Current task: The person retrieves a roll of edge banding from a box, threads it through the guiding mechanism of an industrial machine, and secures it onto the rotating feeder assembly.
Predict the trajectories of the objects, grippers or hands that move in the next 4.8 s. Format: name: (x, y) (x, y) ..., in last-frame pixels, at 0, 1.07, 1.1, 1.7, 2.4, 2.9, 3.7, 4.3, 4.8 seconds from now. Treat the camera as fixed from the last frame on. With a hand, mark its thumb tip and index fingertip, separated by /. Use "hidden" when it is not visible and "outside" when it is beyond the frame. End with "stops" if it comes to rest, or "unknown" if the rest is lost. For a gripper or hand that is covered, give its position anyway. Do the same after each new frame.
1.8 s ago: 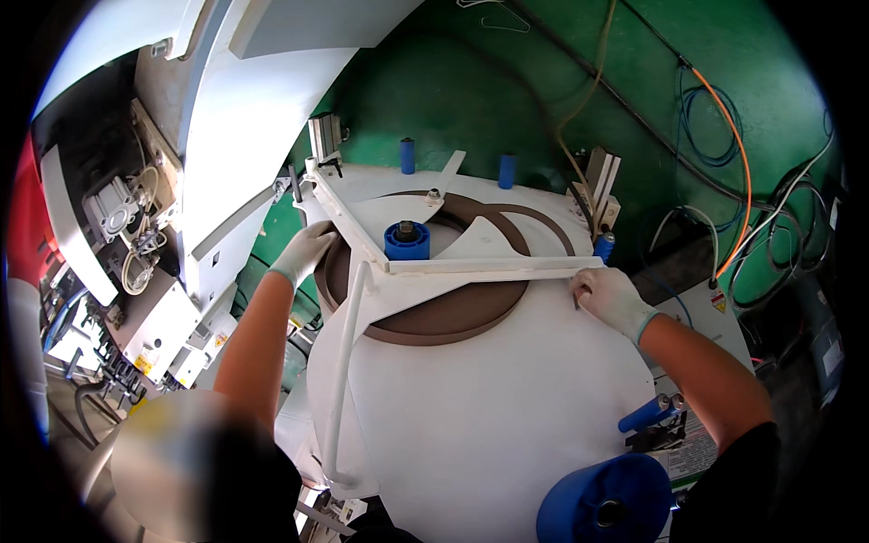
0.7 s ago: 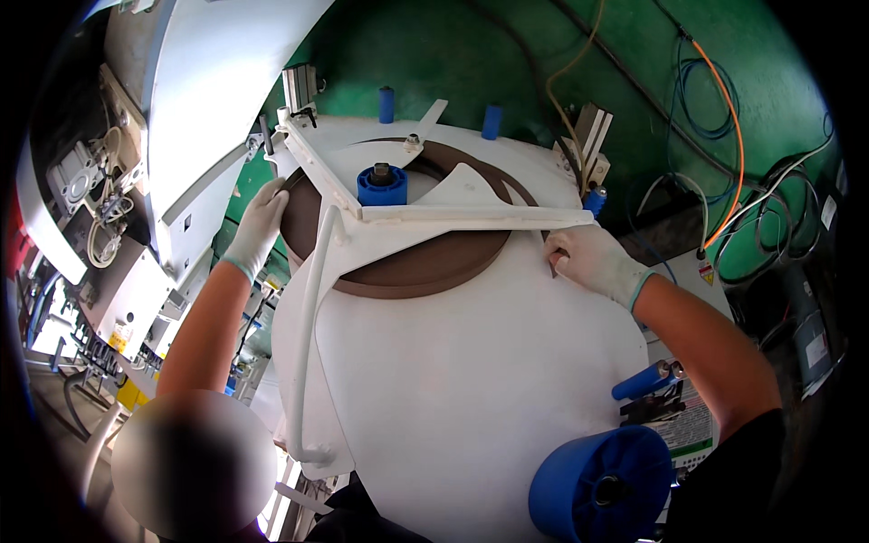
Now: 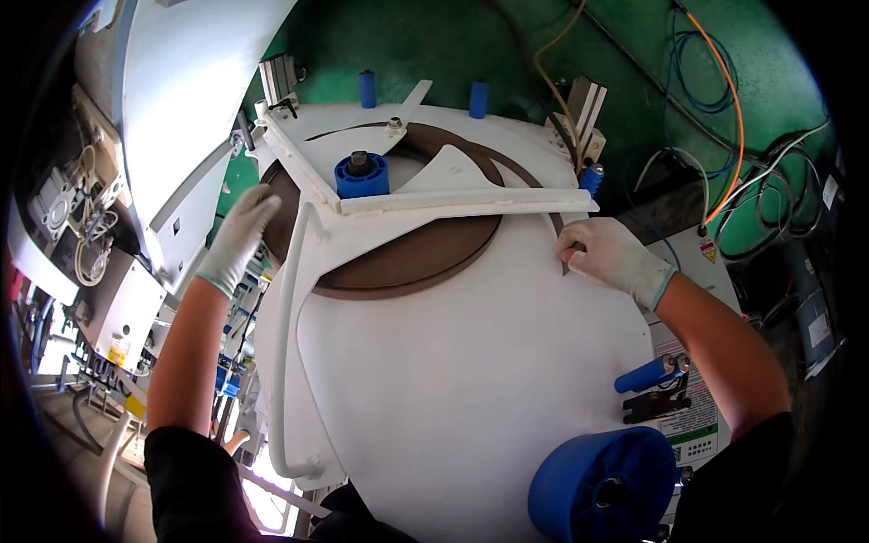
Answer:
large brown edge banding roll: (383, 217) (377, 220) (378, 220) (379, 217) (386, 214) (387, 216) (400, 219) (425, 242) (516, 204)
left hand: (273, 193)/(269, 184) (312, 237)/(326, 216) (312, 234)/(327, 218) (259, 190)/(255, 174) (269, 167)/(276, 163) (261, 207)/(264, 191) (461, 152)/(442, 144) (555, 168)/(566, 148) (597, 299)/(595, 290)
right hand: (572, 256)/(567, 256) (574, 260)/(570, 256) (574, 259)/(570, 256) (581, 260)/(574, 258) (572, 273)/(564, 273) (633, 273)/(625, 276) (652, 299)/(640, 301) (636, 305)/(625, 309) (648, 292)/(625, 300)

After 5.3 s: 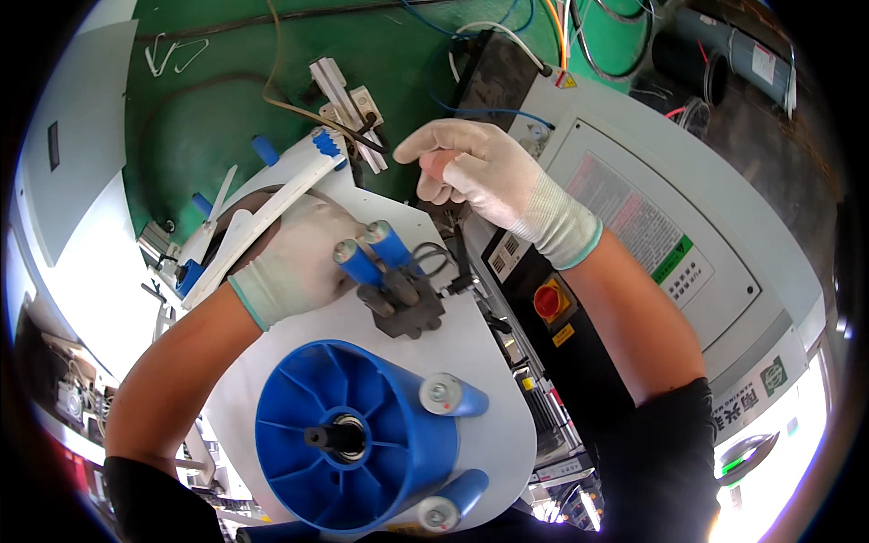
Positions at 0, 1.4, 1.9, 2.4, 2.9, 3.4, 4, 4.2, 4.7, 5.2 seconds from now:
large brown edge banding roll: (239, 231) (340, 218) (261, 242) (227, 237) (217, 261) (214, 260) (220, 260) (195, 298) (169, 352) (155, 440)
left hand: (359, 265)/(361, 252) (322, 275)/(331, 244) (351, 268)/(373, 267) (356, 241)/(361, 238) (378, 279)/(395, 273) (392, 273)/(396, 271) (372, 256)/(396, 248) (408, 289)/(419, 268) (136, 216)/(154, 169) (110, 443)/(103, 399)
right hand: (429, 162)/(407, 164) (491, 302)/(478, 289) (466, 362)/(437, 333) (502, 313)/(450, 299) (522, 461)/(492, 368) (507, 540)/(494, 416) (572, 516)/(544, 433) (484, 525)/(460, 512) outside outside

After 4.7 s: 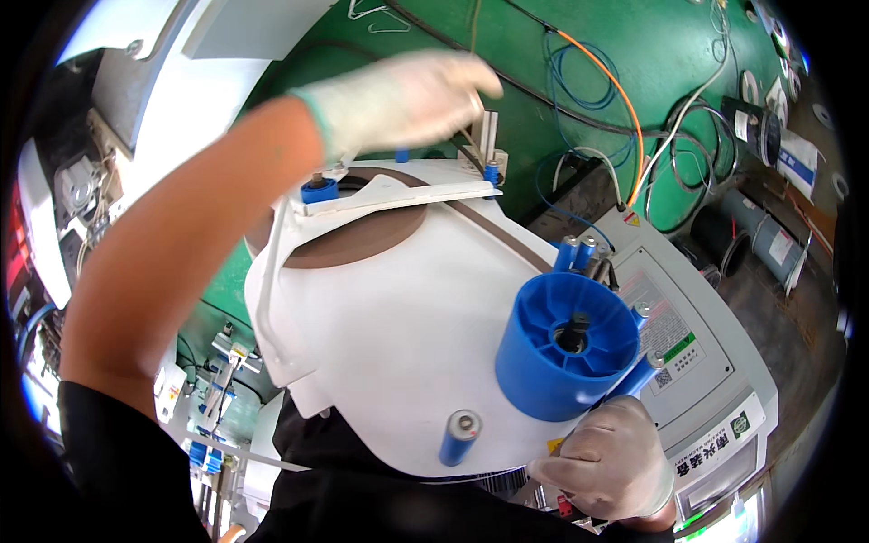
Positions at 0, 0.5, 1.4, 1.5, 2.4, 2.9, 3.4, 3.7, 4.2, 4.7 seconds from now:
large brown edge banding roll: (346, 224) (270, 293) (250, 499) (240, 522) (144, 486) (146, 468) (119, 422) (110, 421) (102, 394) (103, 402)
left hand: (469, 109)/(488, 99) (200, 245)/(236, 195) (183, 503)/(199, 495) (180, 506)/(189, 499) (111, 443)/(112, 432) (163, 413)/(166, 402) (127, 387)/(129, 378) (120, 378)/(123, 370) (83, 414)/(67, 403) (83, 423)/(71, 399)
right hand: (562, 476)/(547, 467) (503, 536)/(478, 537) (327, 531)/(315, 521) (311, 541)/(298, 533) (166, 485)/(151, 478) (126, 413)/(118, 403) (115, 374)/(111, 366) (111, 379)/(106, 372) (127, 395)/(116, 387) (112, 381)/(110, 374)

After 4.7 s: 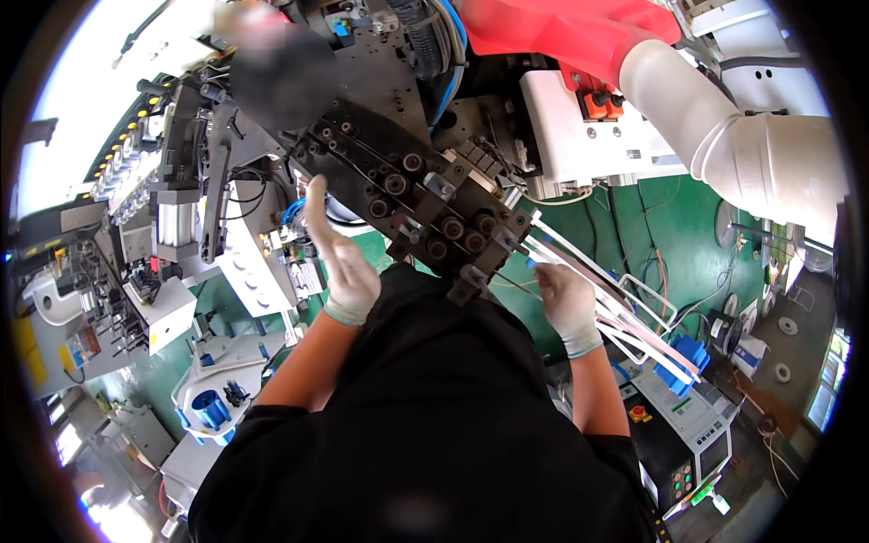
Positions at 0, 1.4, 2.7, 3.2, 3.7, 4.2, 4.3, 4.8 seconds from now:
large brown edge banding roll: (604, 288) (615, 307) (626, 312) (648, 327) (672, 330) (642, 312) (635, 309) (606, 293)
left hand: (339, 249)/(315, 190) (401, 257)/(401, 251) (405, 246)/(417, 253) (416, 242)/(432, 252) (425, 250)/(429, 247) (432, 250)/(436, 250) (434, 249)/(438, 251) (430, 285)/(427, 285)
right hand: (544, 276)/(541, 268) (520, 271)/(528, 251) (572, 297)/(571, 285) (538, 261)/(534, 260) (574, 236)/(579, 223) (563, 252)/(569, 220) (571, 265)/(577, 234) (568, 366)/(588, 351)

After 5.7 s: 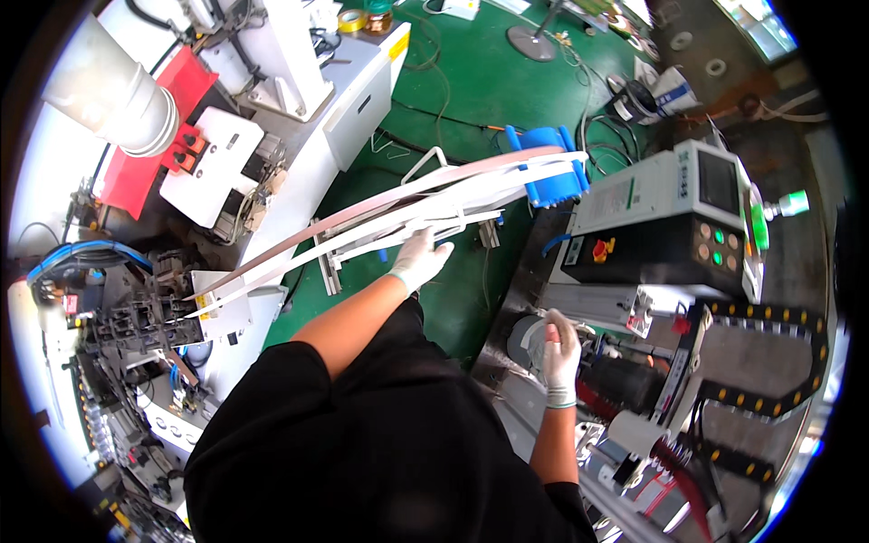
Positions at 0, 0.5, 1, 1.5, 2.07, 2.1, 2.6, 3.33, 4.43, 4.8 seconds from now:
white feeder stand with blue rollers: (455, 204) (443, 202) (468, 214) (470, 225) (459, 226) (455, 224) (455, 224) hidden hidden hidden
left hand: (448, 248)/(437, 234) (476, 236)/(467, 233) (467, 244)/(455, 252) (465, 253)/(451, 251) (369, 453)/(369, 452) (368, 458)/(368, 458) (385, 479)/(384, 476) (372, 521)/(374, 513) (434, 536)/(425, 532) outside
right hand: (551, 325)/(553, 313) (597, 196)/(594, 196) (582, 199)/(582, 202) (584, 215)/(586, 216) (554, 240)/(547, 243) (532, 252)/(525, 255) (292, 416)/(294, 408) (283, 454)/(286, 453) outside outside

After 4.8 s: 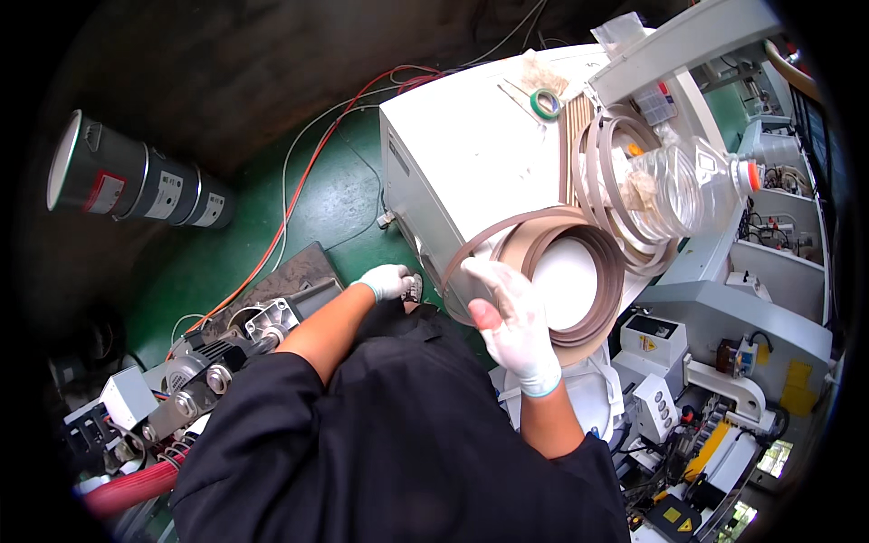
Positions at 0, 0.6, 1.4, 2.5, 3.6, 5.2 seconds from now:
left hand: (411, 277)/(404, 275) (292, 230)/(288, 241) (229, 191)/(235, 199) (145, 301)/(154, 295) (61, 351)/(63, 353) unknown
right hand: (472, 300)/(476, 265) (559, 169)/(558, 176) (267, 41)/(273, 44) (138, 265)/(141, 261) (68, 254)/(72, 257) (64, 411)/(68, 419)

